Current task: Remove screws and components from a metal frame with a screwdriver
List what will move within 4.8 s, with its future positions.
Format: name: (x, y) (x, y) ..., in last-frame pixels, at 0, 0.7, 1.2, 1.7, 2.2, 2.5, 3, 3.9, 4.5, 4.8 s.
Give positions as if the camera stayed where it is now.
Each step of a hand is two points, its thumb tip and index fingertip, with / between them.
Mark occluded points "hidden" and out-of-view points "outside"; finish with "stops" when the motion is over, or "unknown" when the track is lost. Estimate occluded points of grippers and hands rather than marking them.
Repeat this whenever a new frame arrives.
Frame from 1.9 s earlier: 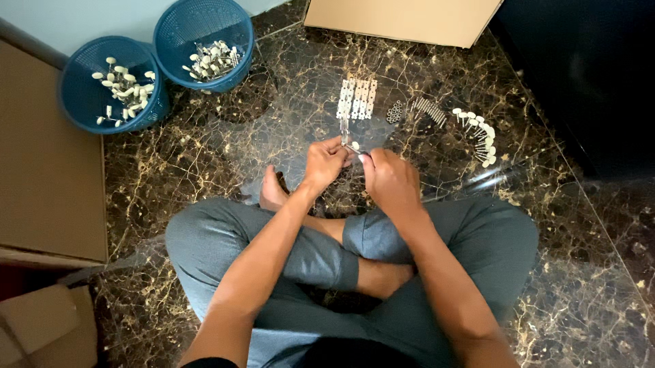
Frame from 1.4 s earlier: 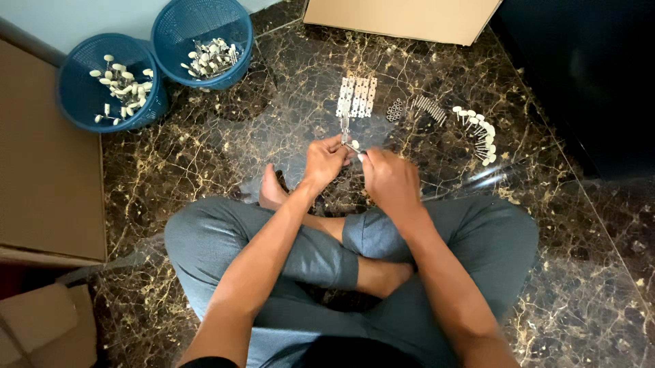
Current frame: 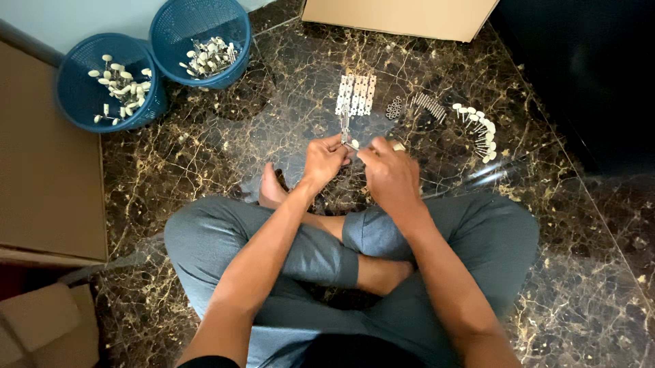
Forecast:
black-handled screwdriver: (360, 153) (380, 137) (374, 146) (368, 147) (368, 148) (382, 139) (404, 111) stops
perforated metal tuner plate: (345, 129) (342, 127) (354, 129) (360, 129) (361, 130) (354, 138) (346, 133) stops
white-knobbed tuning peg: (354, 143) (355, 142) (363, 145) (363, 151) (363, 156) (363, 160) (360, 149) stops
left hand: (345, 147)/(346, 135) (350, 145)/(349, 135) (365, 154)/(363, 139) (369, 156)/(368, 146) (370, 162)/(369, 152) (359, 164)/(360, 155) (353, 156)/(352, 146) (356, 156)/(354, 146) stops
right hand: (369, 160)/(361, 160) (378, 147)/(386, 138) (358, 150)/(365, 152) (363, 151)/(371, 163) (363, 156)/(372, 166) (375, 151)/(381, 160) (400, 124)/(404, 130) (402, 130)/(403, 128) (401, 127)/(400, 124) (401, 125)/(401, 123)

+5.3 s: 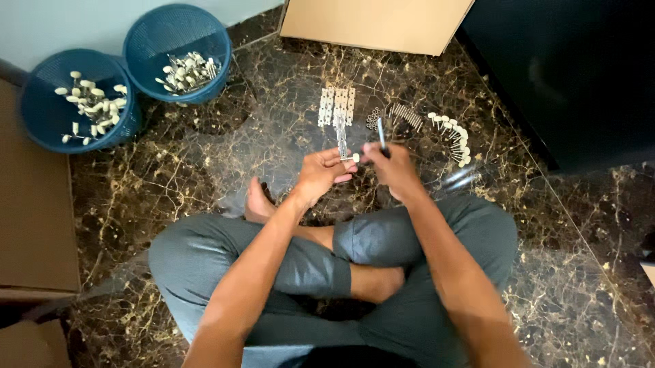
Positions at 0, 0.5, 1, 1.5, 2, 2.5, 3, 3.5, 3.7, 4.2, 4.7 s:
black-handled screwdriver: (383, 144) (382, 153) (376, 154) (400, 139) (428, 115) (419, 113) (408, 109) (404, 117) (405, 117) (409, 114) (382, 154)
left hand: (353, 163)/(350, 151) (357, 169)/(358, 156) (363, 173)/(364, 156) (354, 169)/(354, 153) (359, 166)/(357, 153) (360, 169)/(361, 155) (359, 169)/(360, 155) stops
right hand: (367, 148)/(362, 160) (367, 153)/(364, 161) (357, 165)/(353, 159) (377, 149)/(375, 144) (429, 123)/(428, 125) (416, 123)/(414, 123) (403, 116)/(406, 120) (399, 125)/(403, 129) (398, 126)/(403, 131) (391, 119)/(389, 124) (363, 162)/(363, 158)

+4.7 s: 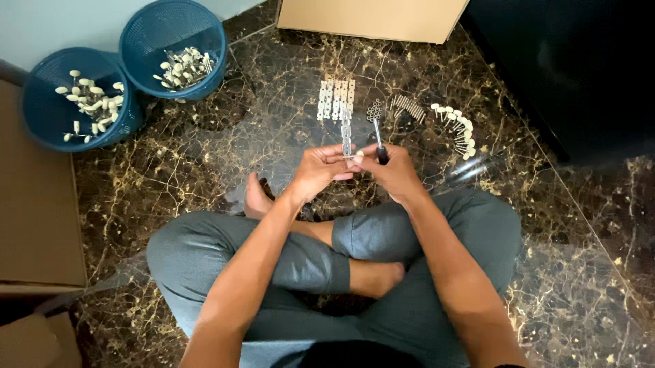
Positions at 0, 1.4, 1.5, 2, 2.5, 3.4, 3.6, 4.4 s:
black-handled screwdriver: (381, 149) (503, 117) (495, 119) (490, 126) (488, 126) (367, 167) (360, 172) (359, 179)
perforated metal tuner plate: (346, 137) (348, 139) (347, 137) (345, 137) (346, 139) (339, 137) (338, 137) (332, 137)
white-knobbed tuning peg: (358, 155) (482, 128) (476, 136) (473, 144) (472, 143) hidden hidden hidden
left hand: (355, 164)/(355, 147) (358, 165)/(356, 149) (357, 164)/(355, 149) (356, 163)/(354, 147) (357, 164)/(356, 148) (349, 159)/(348, 145) (348, 158)/(346, 145) (343, 155)/(341, 144)
right hand: (361, 158)/(361, 154) (485, 128)/(488, 123) (480, 132)/(482, 127) (477, 137)/(477, 134) (478, 134)/(478, 136) (366, 172)/(368, 168) (363, 177)/(361, 166) (335, 141)/(332, 141)

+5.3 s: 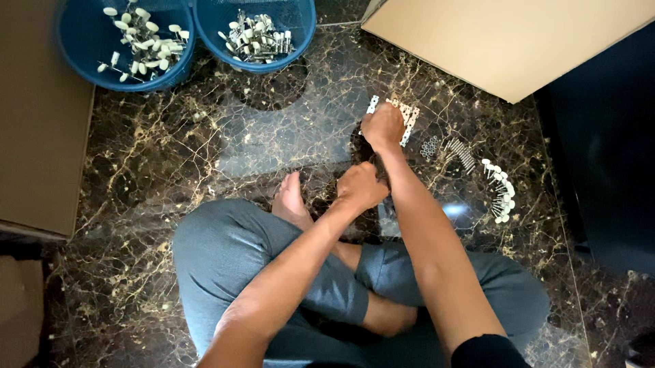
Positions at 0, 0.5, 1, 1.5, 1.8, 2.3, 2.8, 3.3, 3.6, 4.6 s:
perforated metal tuner plate: (372, 107) (379, 103) (381, 104) hidden hidden hidden hidden hidden hidden (382, 115)
three-knob guitar tuner assembly: hidden hidden hidden hidden hidden (279, 44) (276, 41) (271, 28) (287, 43) (403, 180)
left hand: (375, 180)/(370, 189) (377, 178)/(373, 177) (380, 178)/(375, 177) (363, 139)/(368, 132) (323, 100)/(316, 88) (322, 89)/(302, 79) (320, 89)/(303, 80) (318, 87)/(298, 77) (305, 80)/(283, 74) (404, 188)/(409, 171)
right hand: (370, 117)/(370, 126) (378, 114)/(380, 119) (378, 115)/(381, 121) (360, 79)/(365, 81) (296, 41)/(299, 32) (283, 42)/(293, 45) (286, 40)/(289, 40) (284, 37)/(286, 32) (306, 54)/(302, 48) (398, 198)/(399, 190)

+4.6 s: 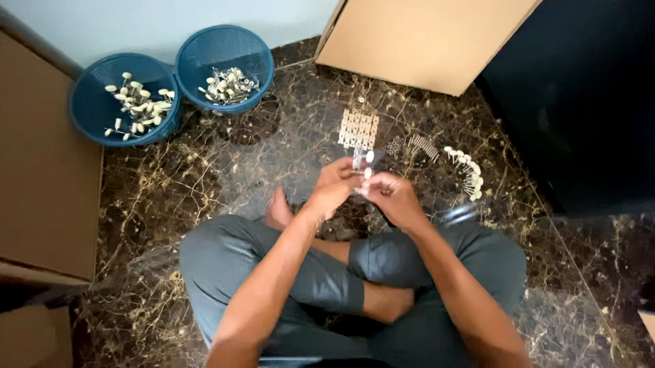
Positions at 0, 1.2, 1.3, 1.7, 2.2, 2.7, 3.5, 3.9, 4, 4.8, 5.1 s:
black-handled screwdriver: (387, 219) (387, 219) (387, 219) (387, 219) (387, 219) (376, 201) (391, 184) (392, 171) (389, 172) (383, 172) (382, 172)
three-knob guitar tuner assembly: (363, 172) (345, 141) (336, 139) (317, 139) (339, 146) (344, 155) (348, 156) (355, 164) stops
small white ring bushing: (360, 100) (357, 96) (335, 85) (246, 72) hidden hidden hidden hidden hidden hidden hidden
left hand: (366, 179)/(366, 164) (348, 143)/(347, 133) (338, 141)/(337, 133) (322, 145)/(320, 137) (335, 137)/(339, 139) (339, 143)/(344, 146) (347, 146)/(349, 144) (352, 156)/(355, 152) (347, 158)/(352, 154) (354, 156)/(358, 152) (353, 156)/(355, 152)
right hand: (362, 188)/(362, 181) (360, 95)/(364, 97) (335, 85)/(339, 87) (260, 63)/(257, 56) (372, 193)/(377, 181) (370, 196)/(371, 194) (387, 192)/(385, 175) (390, 174)/(393, 166) (391, 173)/(391, 166) (384, 172)/(385, 166) (380, 175)/(384, 168)

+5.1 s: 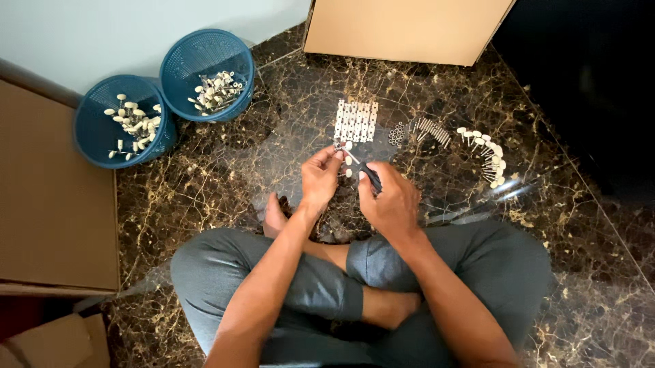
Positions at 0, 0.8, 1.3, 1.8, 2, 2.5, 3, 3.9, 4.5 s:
left hand: (340, 153)/(342, 148) (338, 157)/(342, 149) (341, 157)/(347, 150) (338, 157)/(347, 156) (339, 160)/(348, 161) (347, 162)/(355, 160) (343, 159)/(349, 153) stops

